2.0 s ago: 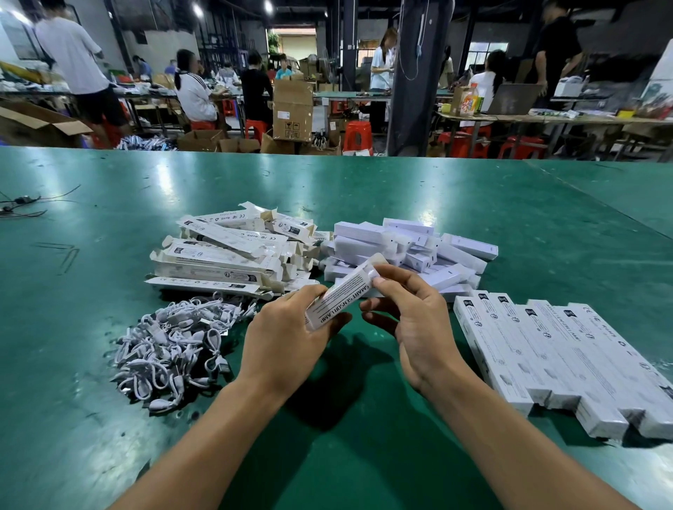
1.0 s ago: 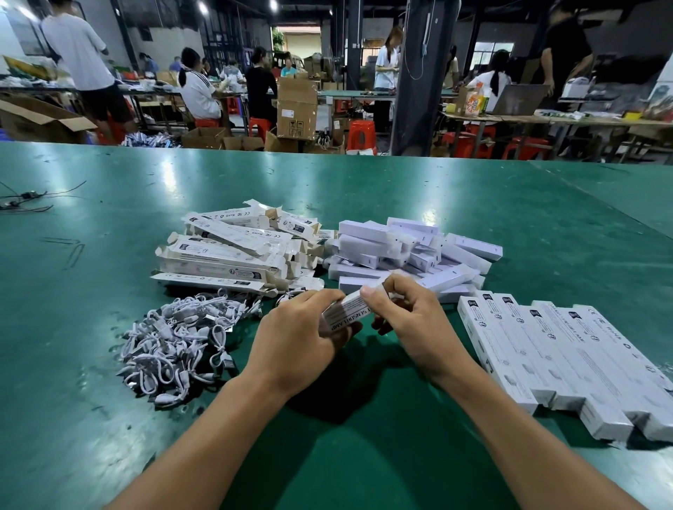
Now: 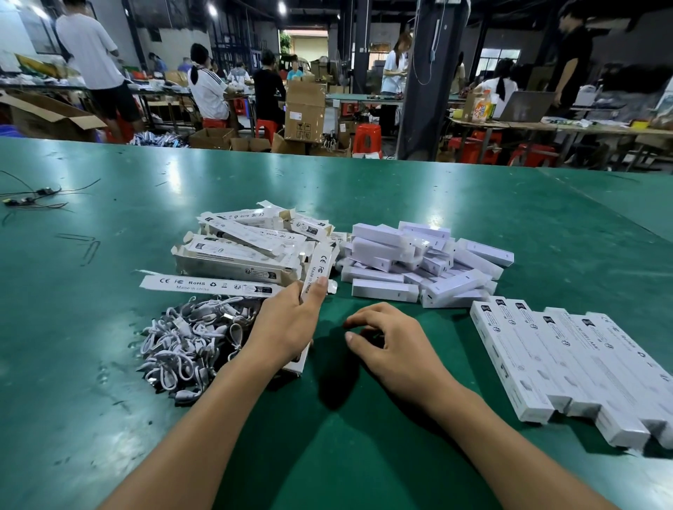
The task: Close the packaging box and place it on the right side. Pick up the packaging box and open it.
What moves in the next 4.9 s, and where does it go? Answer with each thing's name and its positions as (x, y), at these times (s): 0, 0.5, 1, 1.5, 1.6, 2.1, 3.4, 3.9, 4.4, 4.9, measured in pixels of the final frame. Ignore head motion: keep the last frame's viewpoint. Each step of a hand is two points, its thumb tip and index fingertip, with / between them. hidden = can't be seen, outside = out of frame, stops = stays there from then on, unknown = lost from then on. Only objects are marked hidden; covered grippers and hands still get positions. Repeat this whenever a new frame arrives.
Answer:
white printed packaging box: (314, 286) (339, 316) (338, 312) (345, 313) (342, 312) (338, 312) (364, 301) stops
coiled white data cable: hidden (375, 331) (379, 311) (378, 304) (373, 303) (375, 301) hidden hidden hidden hidden
left hand: (322, 273)/(316, 305) (355, 282)/(354, 306) (350, 276)/(361, 289) (350, 276)/(377, 292) (347, 275)/(373, 292) (348, 275)/(371, 292) (376, 313)/(353, 299) (377, 312)/(349, 296) (377, 304)/(355, 297) (372, 308)/(360, 299)
right hand: (347, 332)/(343, 323) (355, 330)/(363, 317) (386, 305)/(389, 302) (378, 303)/(380, 284) (372, 309)/(374, 285) (368, 311)/(376, 279) (397, 271)/(395, 266) (391, 269)/(384, 276) (396, 272)/(385, 264) (396, 272)/(392, 268)

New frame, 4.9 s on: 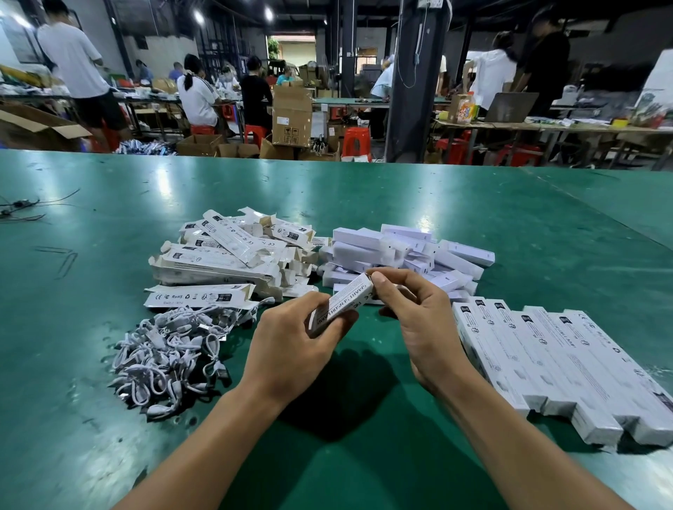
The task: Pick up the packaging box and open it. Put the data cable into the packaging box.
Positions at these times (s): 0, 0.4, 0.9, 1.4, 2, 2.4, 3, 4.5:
white printed packaging box: (341, 303) (333, 301) (338, 308) (341, 309) (338, 309) (342, 311) (339, 317) (332, 305)
left hand: (349, 314)/(337, 305) (346, 310)/(328, 305) (345, 316)/(330, 309) (345, 316)/(332, 311) (345, 315)/(330, 307) (346, 318)/(332, 309) (343, 322)/(324, 321) (342, 317)/(323, 314)
right hand: (370, 277)/(367, 273) (359, 287)/(355, 280) (369, 288)/(363, 284) (371, 284)/(371, 279) (365, 286)/(365, 278) (370, 291)/(368, 290) (366, 293)/(366, 302) (358, 292)/(357, 281)

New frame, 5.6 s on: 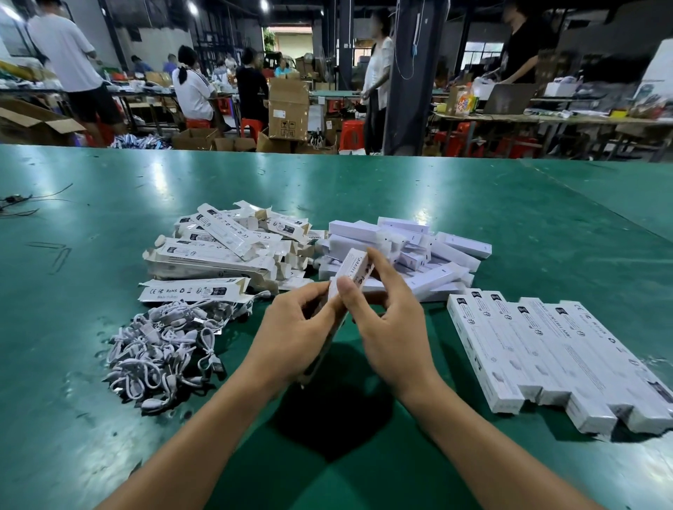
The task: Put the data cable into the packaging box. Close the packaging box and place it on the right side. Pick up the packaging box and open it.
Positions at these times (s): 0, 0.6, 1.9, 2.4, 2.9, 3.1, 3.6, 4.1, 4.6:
white printed packaging box: (339, 300) (381, 364) (457, 338) stops
white printed packaging box: (195, 290) (195, 290) (195, 290) (225, 284) (290, 292) (285, 264) (270, 283) (271, 280) (265, 274)
left hand: (345, 290)/(354, 302) (335, 322)/(348, 320) (227, 294)/(262, 300) (299, 286)/(318, 309) (377, 320)/(356, 347) (335, 272)/(349, 300) (315, 274)/(317, 283) (329, 284)/(334, 286) (319, 281)/(319, 282)
right hand: (342, 280)/(362, 250) (352, 323)/(342, 311) (367, 311)/(365, 318) (367, 292)/(367, 297) (347, 295)/(344, 280) (359, 287)/(350, 275) (318, 315)/(326, 289) (328, 304)/(341, 277) (343, 289)/(344, 283)

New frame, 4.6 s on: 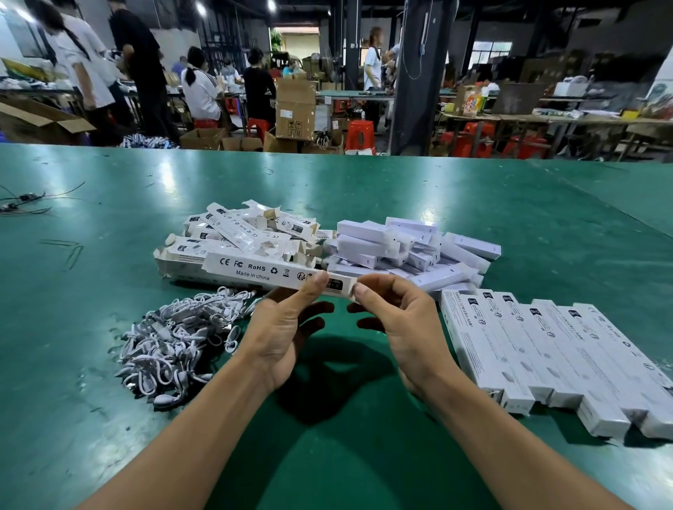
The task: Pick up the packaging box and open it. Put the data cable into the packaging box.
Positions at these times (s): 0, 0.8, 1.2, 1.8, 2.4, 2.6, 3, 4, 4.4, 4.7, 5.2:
white printed packaging box: (280, 273) (284, 279) (293, 278) (293, 276) (300, 276) (297, 274) (302, 277) (343, 284) (339, 287) (335, 287) (344, 297)
small pale lavender box: hidden hidden hidden hidden hidden hidden hidden (367, 300) (379, 291) (415, 264) (417, 270)
left hand: (330, 281)/(329, 282) (319, 271)/(329, 283) (324, 274)/(334, 283) (319, 268)/(327, 282) (319, 267)/(325, 290) (321, 270)/(329, 284) (323, 272)/(337, 286) (346, 306)/(325, 300) (341, 300)/(326, 292) (337, 303)/(324, 295) (346, 311)/(338, 304)
right hand: (353, 290)/(354, 283) (338, 297)/(344, 279) (347, 284)/(352, 272) (352, 283)/(347, 273) (347, 286)/(349, 281) (344, 289)/(349, 283) (343, 292)/(339, 286) (372, 312)/(377, 280) (396, 281)/(396, 270) (455, 253)/(447, 254) (459, 256)/(448, 248)

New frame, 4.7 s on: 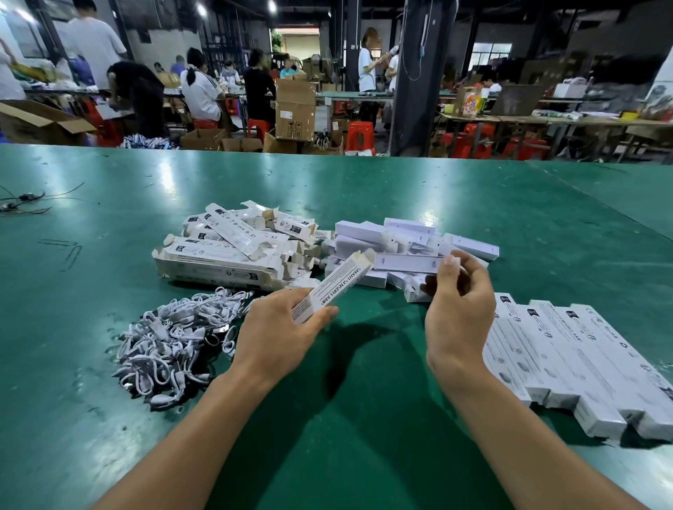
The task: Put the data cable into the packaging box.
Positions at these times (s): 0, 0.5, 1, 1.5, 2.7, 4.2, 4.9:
white printed packaging box: (331, 287) (339, 297) (349, 307) (352, 302) (310, 275) (313, 279) (294, 276)
small pale lavender box: (412, 264) (415, 271) (398, 279) hidden hidden hidden hidden
left hand: (335, 303)/(322, 295) (344, 311)/(336, 304) (353, 320)/(346, 301) (355, 317)/(348, 301) (296, 301)/(280, 290) (348, 306)/(332, 290) (326, 280)/(325, 277)
right hand: (452, 253)/(444, 254) (456, 257)/(445, 248) (413, 260)/(416, 268) (378, 268)/(374, 292) (338, 325)/(333, 321) (350, 298)/(351, 286) (344, 315)/(344, 285)

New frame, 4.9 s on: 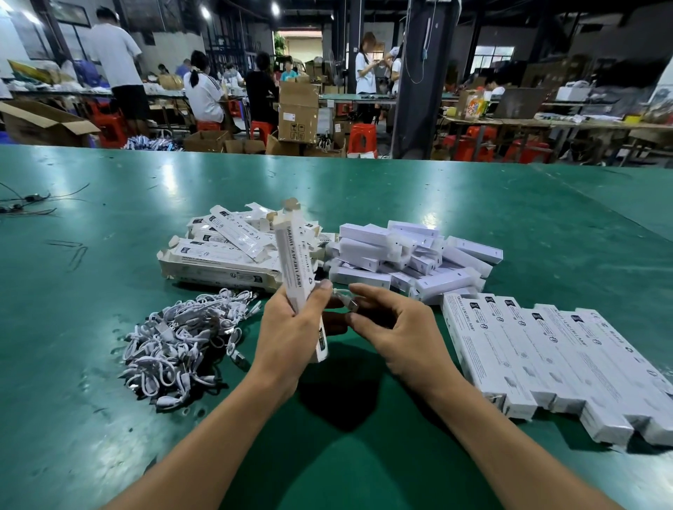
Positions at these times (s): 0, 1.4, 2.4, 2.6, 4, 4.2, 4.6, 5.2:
white printed packaging box: (300, 279) (367, 300) (354, 299) stops
coiled white data cable: (346, 301) (414, 287) (394, 273) (395, 275) hidden hidden hidden hidden
left hand: (331, 283)/(330, 279) (366, 323)/(347, 282) (357, 320)/(347, 284) (356, 323)/(347, 284) (360, 311)/(345, 303) (358, 309)/(348, 315) (360, 313)/(345, 319) (356, 314)/(346, 310)
right hand: (349, 317)/(349, 288) (417, 269)/(413, 266) (397, 273)/(392, 269) (397, 275)/(392, 270) (374, 278)/(385, 254) (374, 279)/(375, 259) (392, 272)/(377, 267) (389, 266)/(381, 268)

